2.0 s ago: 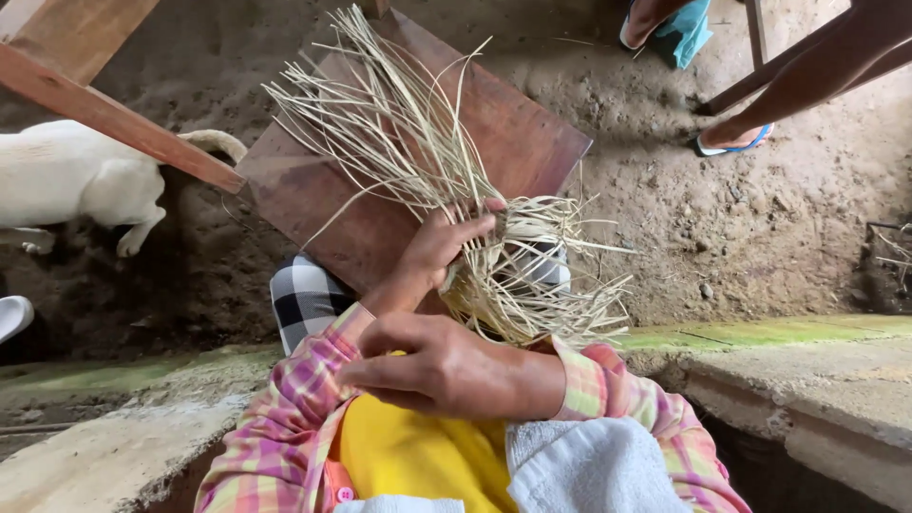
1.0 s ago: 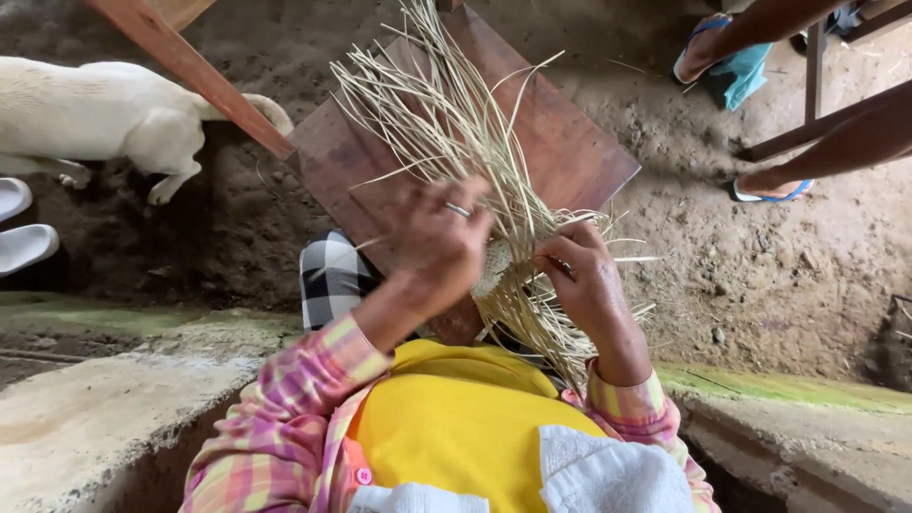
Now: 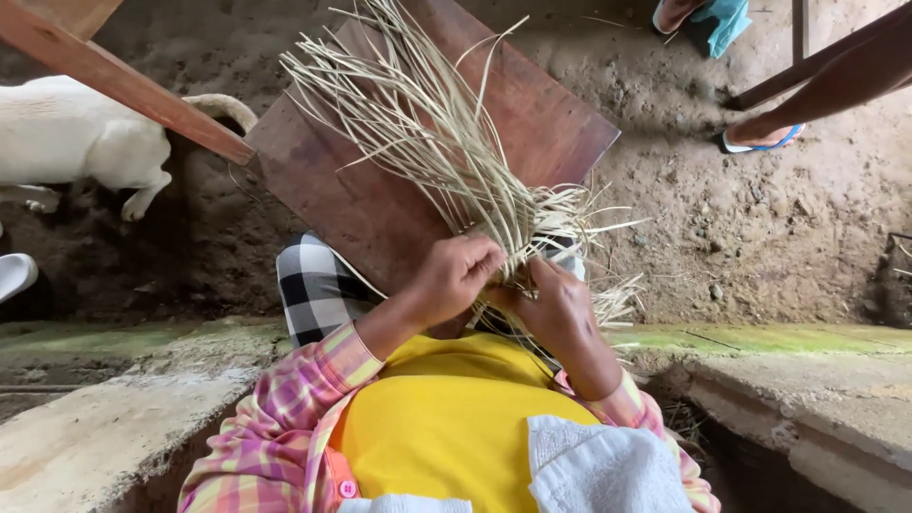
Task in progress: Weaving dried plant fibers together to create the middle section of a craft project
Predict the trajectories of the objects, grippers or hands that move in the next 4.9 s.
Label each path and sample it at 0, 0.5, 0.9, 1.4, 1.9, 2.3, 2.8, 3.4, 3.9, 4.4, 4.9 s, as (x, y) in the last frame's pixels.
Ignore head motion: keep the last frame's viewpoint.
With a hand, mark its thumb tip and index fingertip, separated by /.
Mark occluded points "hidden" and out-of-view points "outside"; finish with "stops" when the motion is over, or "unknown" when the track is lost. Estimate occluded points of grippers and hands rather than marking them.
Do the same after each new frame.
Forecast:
partly woven straw craft with long loose fibers: (506, 249) (508, 251) (511, 258) (517, 270) (525, 267) (519, 256) (528, 253) (530, 251) (530, 252) (538, 257) (533, 251)
left hand: (505, 257)/(502, 272) (495, 261)/(492, 259) (495, 267)/(496, 262) (502, 272)/(504, 266) (515, 276)/(522, 269) (526, 285)/(533, 276) (529, 274)/(523, 288) (533, 272)/(542, 270) (511, 270)/(515, 270) (541, 282)/(537, 284) (539, 281)/(530, 283)
right hand: (490, 294)/(521, 282) (533, 259)/(543, 252) (500, 279)/(513, 284) (528, 283)/(529, 283) (550, 272)/(559, 264) (524, 267)/(526, 259) (536, 307)/(540, 304) (528, 296)/(533, 289) (528, 291)/(535, 287) (552, 288)/(549, 283) (562, 277)/(561, 269)

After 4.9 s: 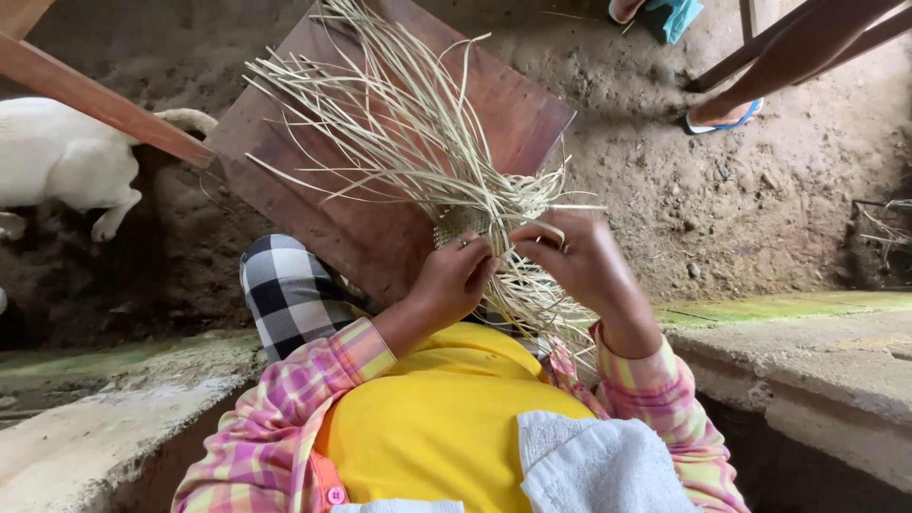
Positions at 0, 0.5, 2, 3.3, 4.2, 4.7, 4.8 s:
left hand: (499, 260)/(491, 263) (503, 268)/(497, 273) (499, 254)/(492, 259) (495, 250)/(501, 246) (494, 255)/(494, 260) (505, 266)/(500, 269) (507, 265)/(501, 271)
right hand: (513, 248)/(512, 240) (505, 246)/(512, 238) (502, 260)/(517, 253) (490, 246)/(524, 245) (524, 271)/(525, 264) (509, 248)/(510, 251) (502, 238)/(500, 243)

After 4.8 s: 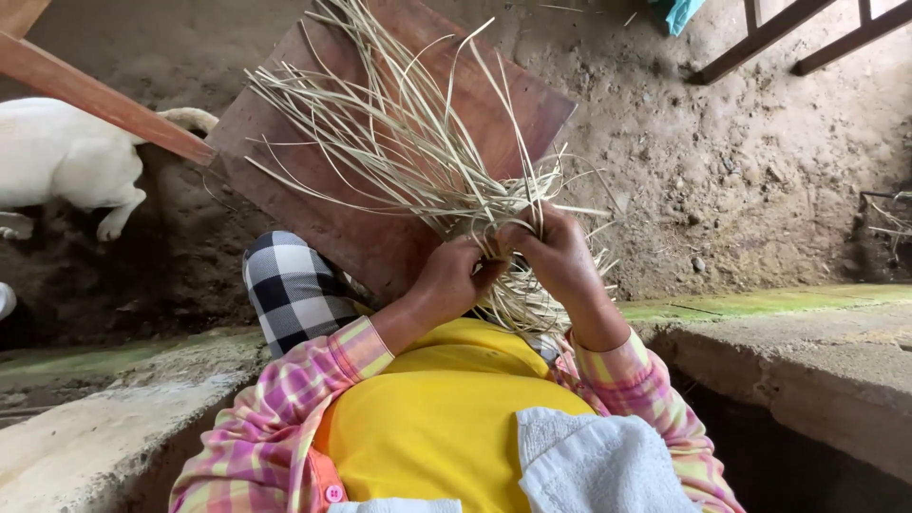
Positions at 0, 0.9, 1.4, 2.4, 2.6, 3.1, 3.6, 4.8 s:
left hand: (507, 259)/(501, 265) (505, 258)/(498, 253) (497, 238)/(492, 227) (485, 247)/(492, 231) (495, 246)/(493, 252) (486, 233)/(482, 231) (488, 229)/(481, 234) (478, 235)/(481, 232)
right hand: (502, 232)/(500, 237) (509, 225)/(517, 214) (526, 271)/(535, 261) (487, 233)/(501, 226) (474, 224)/(484, 216) (494, 272)/(497, 263) (500, 243)/(503, 239) (501, 219)/(499, 221)

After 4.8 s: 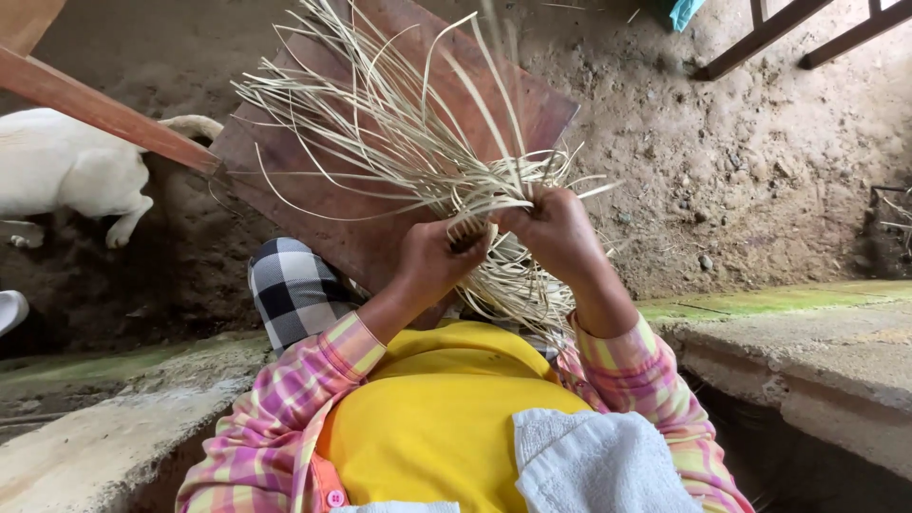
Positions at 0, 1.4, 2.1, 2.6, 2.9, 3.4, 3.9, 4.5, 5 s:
left hand: (481, 239)/(484, 236) (470, 187)/(459, 203) (478, 222)/(460, 219) (470, 219)/(468, 238) (450, 229)/(461, 228) (370, 243)/(369, 243) (470, 234)/(474, 229) (473, 239)/(481, 228) (476, 228)/(482, 226)
right hand: (504, 224)/(502, 225) (476, 258)/(493, 264) (478, 255)/(501, 262) (478, 231)/(464, 181) (482, 220)/(468, 182) (493, 221)/(493, 185) (480, 223)/(484, 202) (460, 213)/(468, 203) (477, 274)/(478, 264)

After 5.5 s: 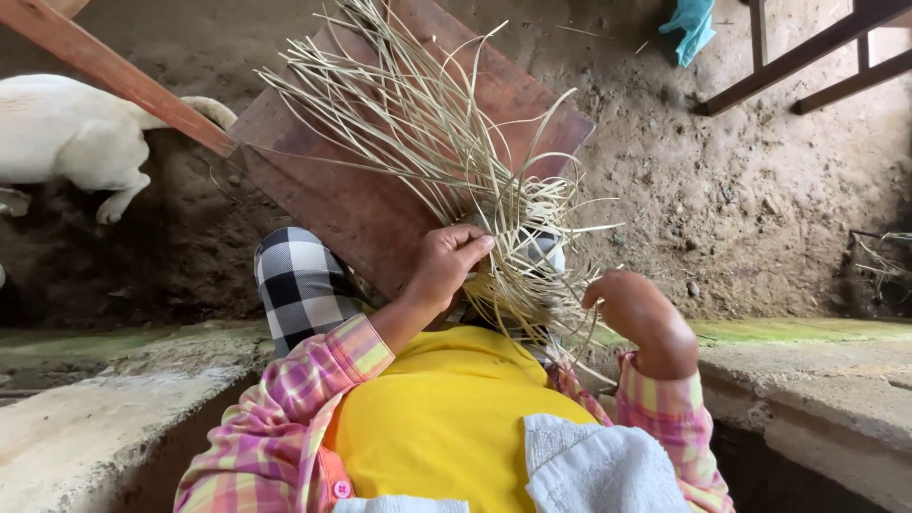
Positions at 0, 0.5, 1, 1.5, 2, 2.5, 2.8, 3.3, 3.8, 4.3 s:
left hand: (491, 240)/(494, 242) (514, 233)/(508, 225) (523, 221)/(515, 220) (514, 225)/(498, 193) (512, 207)/(497, 192) (493, 285)/(494, 279) (489, 225)/(490, 229) (335, 163)/(333, 159) (474, 233)/(479, 230) (501, 245)/(500, 251)
right hand: (603, 302)/(585, 304) (503, 255)/(504, 243) (516, 225)/(509, 214) (512, 230)/(515, 225) (374, 317)/(370, 312) (529, 223)/(514, 217) (508, 226)/(507, 218) (523, 231)/(522, 230) (509, 232)/(510, 226) (507, 252)/(510, 240)

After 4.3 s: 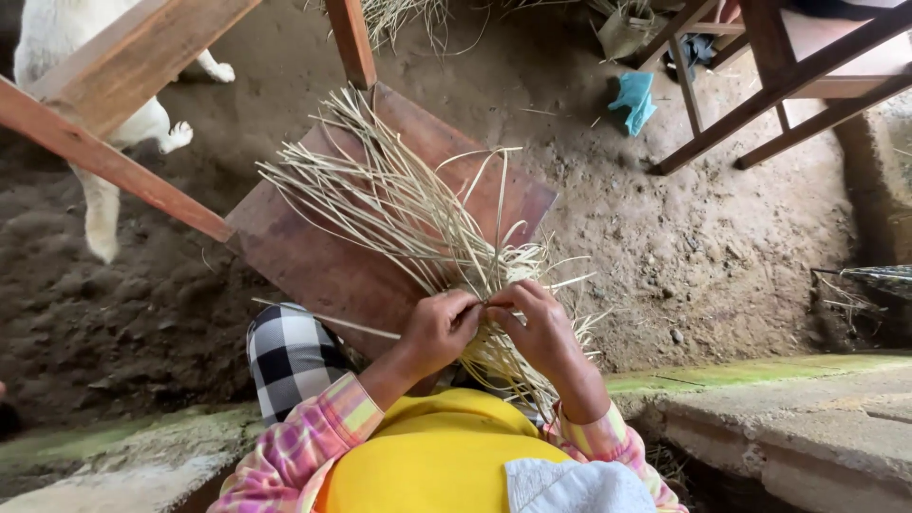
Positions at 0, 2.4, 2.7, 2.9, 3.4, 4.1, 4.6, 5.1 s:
partly woven straw craft with long loose fibers: (492, 299) (468, 292) (468, 292) (468, 292) (466, 294) (470, 304) stops

